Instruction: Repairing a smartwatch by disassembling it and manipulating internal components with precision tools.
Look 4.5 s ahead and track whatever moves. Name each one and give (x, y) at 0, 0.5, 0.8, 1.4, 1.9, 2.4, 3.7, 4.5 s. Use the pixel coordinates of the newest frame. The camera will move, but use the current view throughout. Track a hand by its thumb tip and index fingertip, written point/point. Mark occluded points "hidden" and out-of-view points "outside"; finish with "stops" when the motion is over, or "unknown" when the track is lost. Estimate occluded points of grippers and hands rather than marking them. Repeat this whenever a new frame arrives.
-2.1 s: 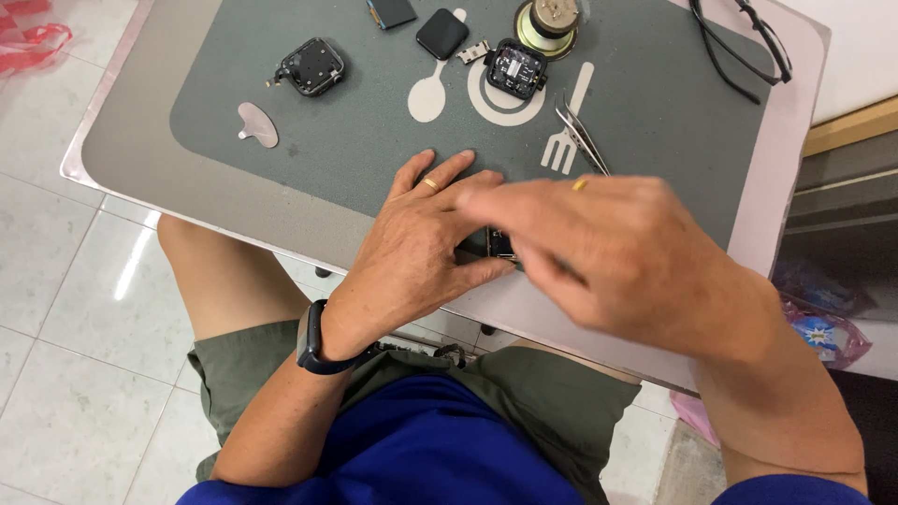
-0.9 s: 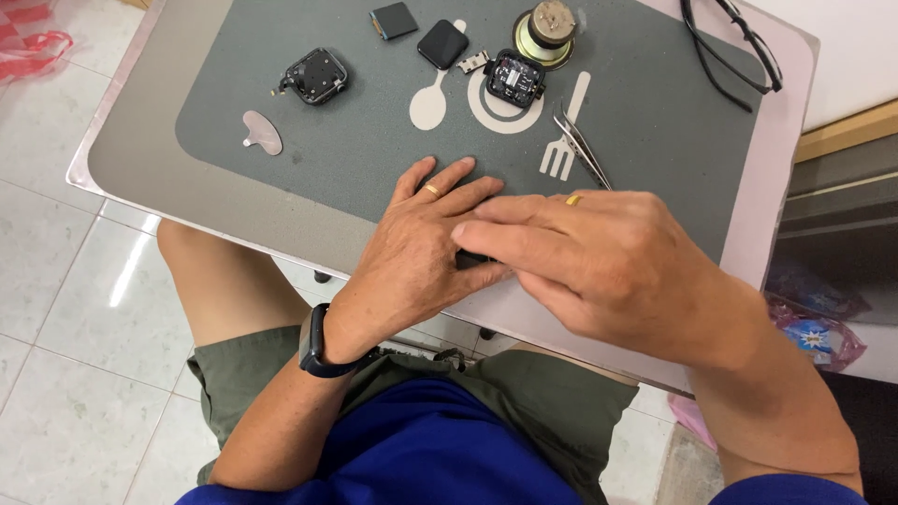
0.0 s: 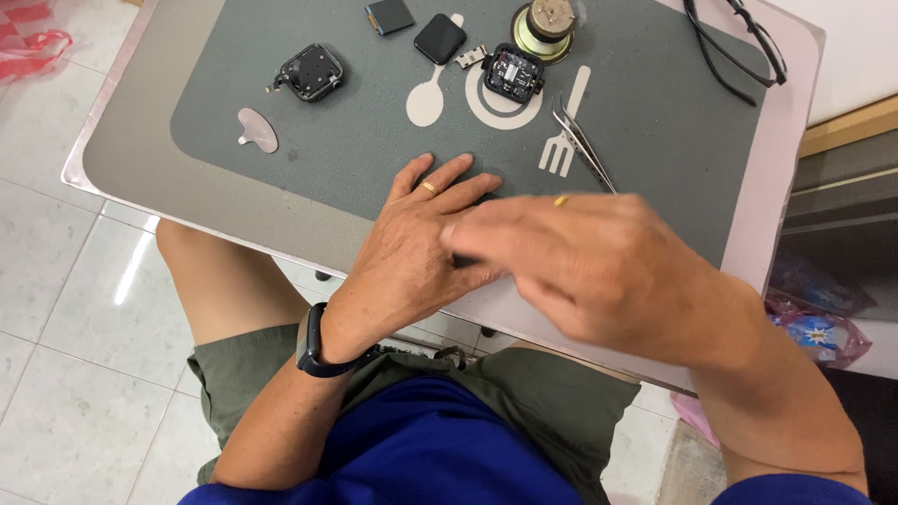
black precision screwdriver: hidden hidden hidden (531, 216) (535, 221) (527, 214) (552, 212) (537, 209)
right hand: (513, 239)/(460, 232) (504, 212)/(477, 200) (514, 208)/(478, 191) (513, 204)/(477, 178) (510, 197)/(482, 186) (511, 204)/(476, 169) (503, 193)/(504, 186) (485, 248)/(498, 129)

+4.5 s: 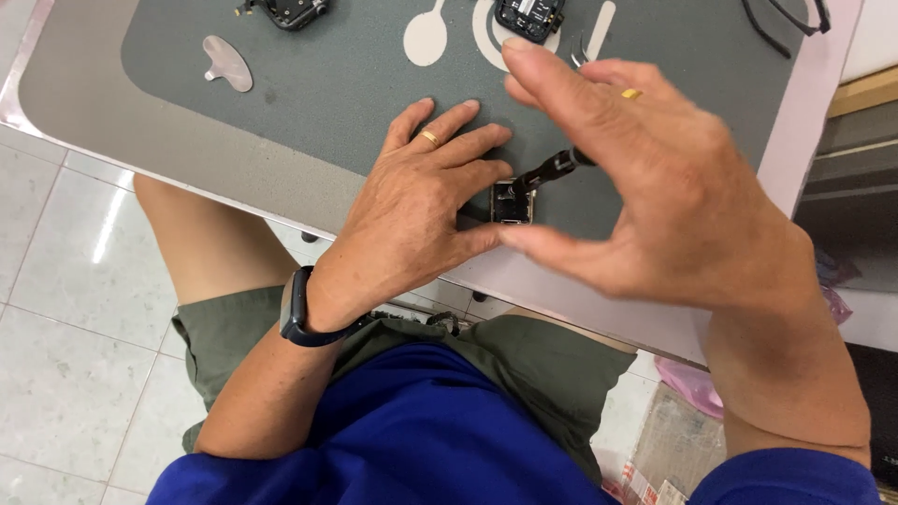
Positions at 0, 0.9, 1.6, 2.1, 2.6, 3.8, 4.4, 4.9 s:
right hand: (492, 210)/(519, 64) (509, 185)/(480, 143) (530, 159)/(498, 118) (532, 179)/(481, 146) (479, 237)/(528, 38) (538, 157)/(501, 132) (527, 153)/(495, 138) (533, 176)/(495, 134)

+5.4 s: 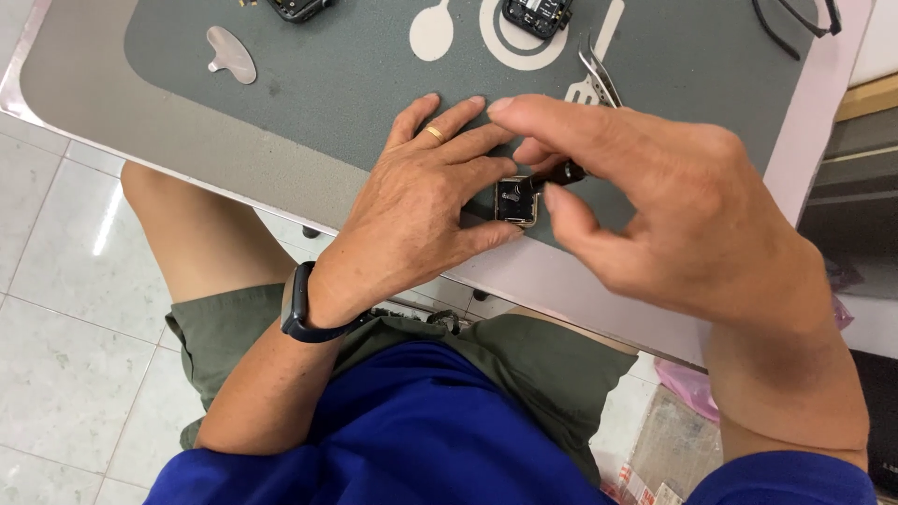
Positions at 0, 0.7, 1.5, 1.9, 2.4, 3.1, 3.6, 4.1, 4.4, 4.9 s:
black precision screwdriver: (564, 173) (563, 169) (572, 162) (584, 156) (617, 122) outside outside outside outside (680, 1)
left hand: (515, 232)/(512, 177) (512, 234)/(512, 173) (514, 233)/(512, 177) (513, 232)/(513, 176) (521, 220)/(511, 173) outside outside outside outside (511, 79)/(515, 79)
right hand: (566, 174)/(509, 114) (549, 179)/(507, 97) (547, 163)/(514, 88) (572, 147)/(541, 70) (604, 103)/(601, 1) outside outside outside outside outside/(664, 39)

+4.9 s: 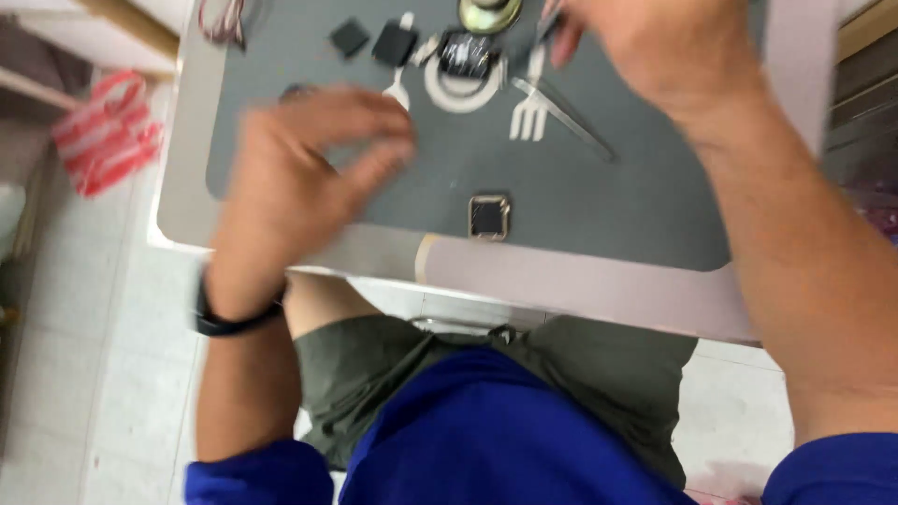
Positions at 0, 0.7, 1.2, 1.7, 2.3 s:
black precision screwdriver: (544, 31) (499, 145) (497, 147) (521, 123) (534, 84)
left hand: (409, 141)/(413, 140) (496, 260)/(471, 187) (488, 250)/(477, 204) (483, 218)/(488, 212) (493, 217)/(480, 226)
right hand: (523, 19)/(544, 63) (464, 139)/(446, 108) (461, 142)/(446, 113) (482, 110)/(467, 83) (522, 28)/(556, 81)

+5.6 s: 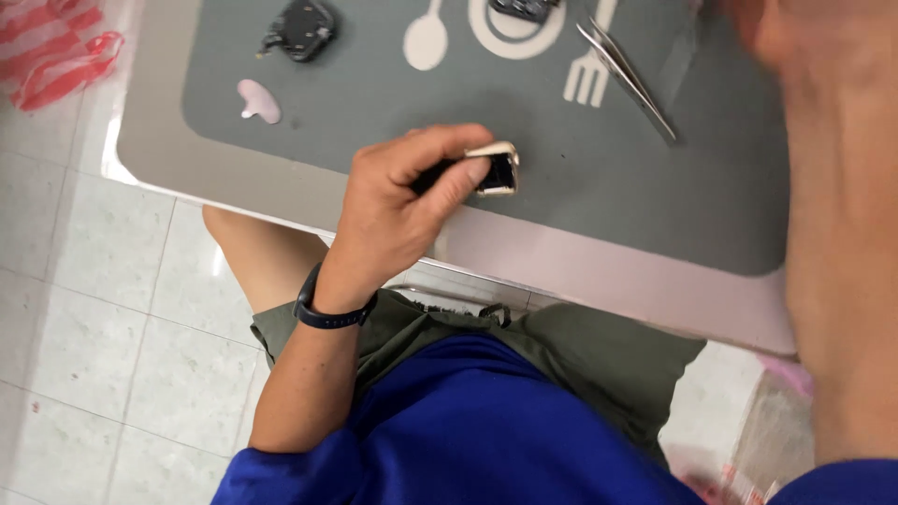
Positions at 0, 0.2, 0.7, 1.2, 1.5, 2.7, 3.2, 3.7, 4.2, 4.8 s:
gold smartwatch case: (494, 168) (467, 149) (454, 149) (459, 152) (465, 153) (445, 151) (448, 158) (455, 162) (467, 171) (464, 173)
black precision screwdriver: hidden (616, 104) (542, 171) (551, 159) (554, 163) (546, 162) (546, 163) (544, 158) (554, 147) (546, 140)
left hand: (482, 165)/(492, 145) (450, 145)/(456, 126) (433, 143)/(434, 105) (494, 185)/(438, 78) (481, 180)/(456, 107) (464, 168)/(418, 105) (471, 175)/(428, 110) (478, 182)/(443, 116) (487, 194)/(459, 121) (487, 195)/(458, 122)
right hand: outside/(711, 61) (554, 76)/(533, 77) (477, 118)/(478, 137) (488, 114)/(492, 134) (479, 119)/(480, 130) (495, 145)/(457, 120) (495, 141)/(456, 134) (483, 136)/(464, 145) (485, 131)/(494, 159) (470, 125)/(491, 171)

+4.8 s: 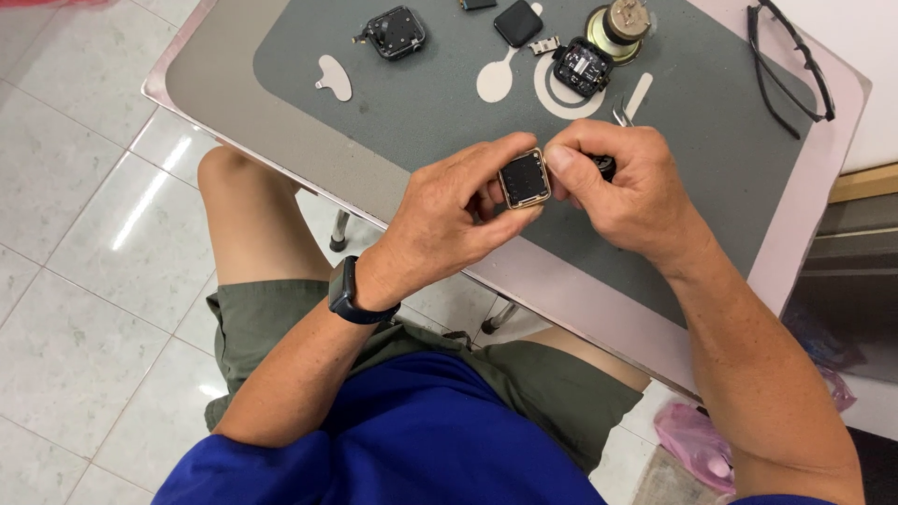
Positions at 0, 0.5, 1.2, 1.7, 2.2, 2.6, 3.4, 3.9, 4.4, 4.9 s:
gold smartwatch case: (525, 180) (526, 180) (518, 172) (543, 164) (553, 167) (556, 167) (554, 159) (559, 158) (545, 152) (544, 152)
black precision screwdriver: (603, 170) (614, 189) (595, 226) (569, 229) (569, 241) (576, 240) (571, 237) (582, 233) (592, 246) (582, 246)
left hand: (534, 205)/(538, 136) (537, 210)/(534, 140) (531, 210)/(527, 128) (560, 190)/(561, 132) (570, 194)/(568, 131) (574, 198)/(569, 133) (577, 183)/(559, 132) (571, 192)/(568, 119) (546, 171)/(580, 130) (548, 174)/(568, 113)
right hand: (546, 141)/(547, 185) (550, 146)/(546, 153) (549, 156)/(530, 186) (568, 141)/(509, 180) (580, 141)/(524, 177) (577, 143)/(525, 185) (569, 126)/(511, 186) (579, 139)/(515, 188) (580, 130)/(514, 173) (570, 128)/(529, 196)

